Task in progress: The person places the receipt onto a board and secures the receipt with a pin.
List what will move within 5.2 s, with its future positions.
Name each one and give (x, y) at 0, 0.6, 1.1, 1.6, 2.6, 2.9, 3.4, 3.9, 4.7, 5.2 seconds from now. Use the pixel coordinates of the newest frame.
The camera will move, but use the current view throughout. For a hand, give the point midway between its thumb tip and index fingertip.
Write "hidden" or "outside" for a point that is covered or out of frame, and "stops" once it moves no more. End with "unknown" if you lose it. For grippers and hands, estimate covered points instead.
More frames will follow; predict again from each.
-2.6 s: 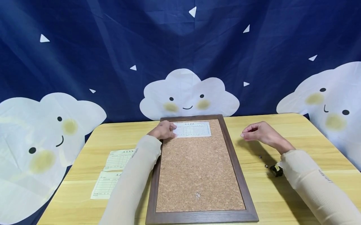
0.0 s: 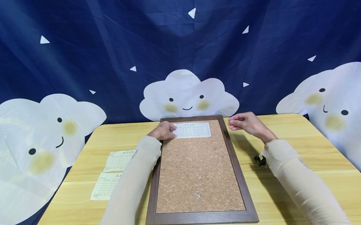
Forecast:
metal thumbtack: (228, 121) (224, 119) (219, 118) (215, 118) (207, 118) (206, 117) (202, 116) (200, 115) (195, 115) (193, 115)
right hand: (230, 123) (225, 121) (220, 121) (216, 120) (208, 120) (207, 119) (202, 118) (200, 116) (195, 117) (193, 117)

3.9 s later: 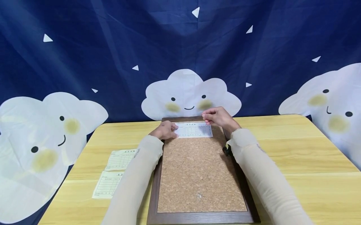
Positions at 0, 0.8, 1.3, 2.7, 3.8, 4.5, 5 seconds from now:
metal thumbtack: (202, 115) (197, 115) (195, 115) (191, 115) (190, 120) stops
right hand: (202, 116) (197, 116) (195, 117) (190, 116) (190, 120) stops

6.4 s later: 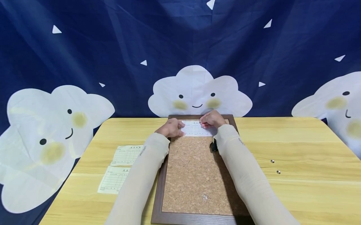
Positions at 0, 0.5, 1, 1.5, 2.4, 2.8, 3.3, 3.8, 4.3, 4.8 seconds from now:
right hand: (199, 122) (199, 122) (199, 122) (200, 122) (200, 123) (201, 124) (201, 123) (205, 121) (209, 120) (213, 121)

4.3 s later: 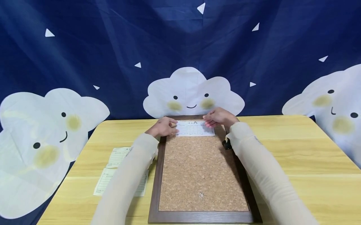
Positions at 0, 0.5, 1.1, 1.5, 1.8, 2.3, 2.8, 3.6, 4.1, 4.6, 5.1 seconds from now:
left hand: (177, 127) (177, 127) (178, 129) (177, 131) (176, 132) (173, 135) (167, 138) (159, 141) (153, 140) (146, 142) (140, 145)
right hand: (203, 120) (207, 121) (208, 124) (213, 127) (216, 129) (221, 135) (226, 144) (234, 154) (237, 159) (238, 161) (239, 162)

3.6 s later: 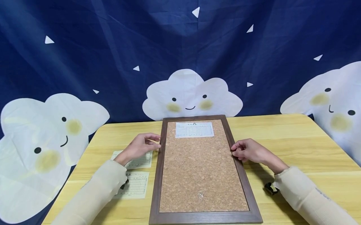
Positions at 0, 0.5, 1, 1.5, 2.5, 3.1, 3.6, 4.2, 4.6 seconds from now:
left hand: (159, 142) (153, 142) (146, 144) (140, 147) (126, 152) (118, 155) (115, 157) stops
right hand: (232, 154) (236, 159) (237, 161) stops

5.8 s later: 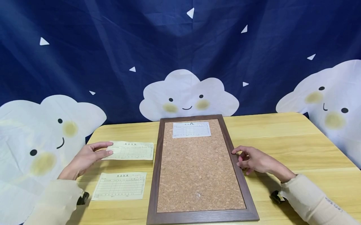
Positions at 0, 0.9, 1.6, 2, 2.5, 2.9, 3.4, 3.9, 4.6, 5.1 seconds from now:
pale yellow receipt: (129, 151) (135, 148) (141, 147) (143, 146) (147, 145) (150, 145) (154, 144) (159, 143) (170, 144) (176, 144)
left hand: (111, 149) (116, 146) (123, 145) (124, 144) (126, 143) (130, 143) (134, 142) (140, 141) (151, 142) (156, 141)
right hand: (234, 160) (229, 155) (222, 150) (217, 149) (210, 147) (206, 147) (201, 147) (197, 147) (196, 147) (199, 146)

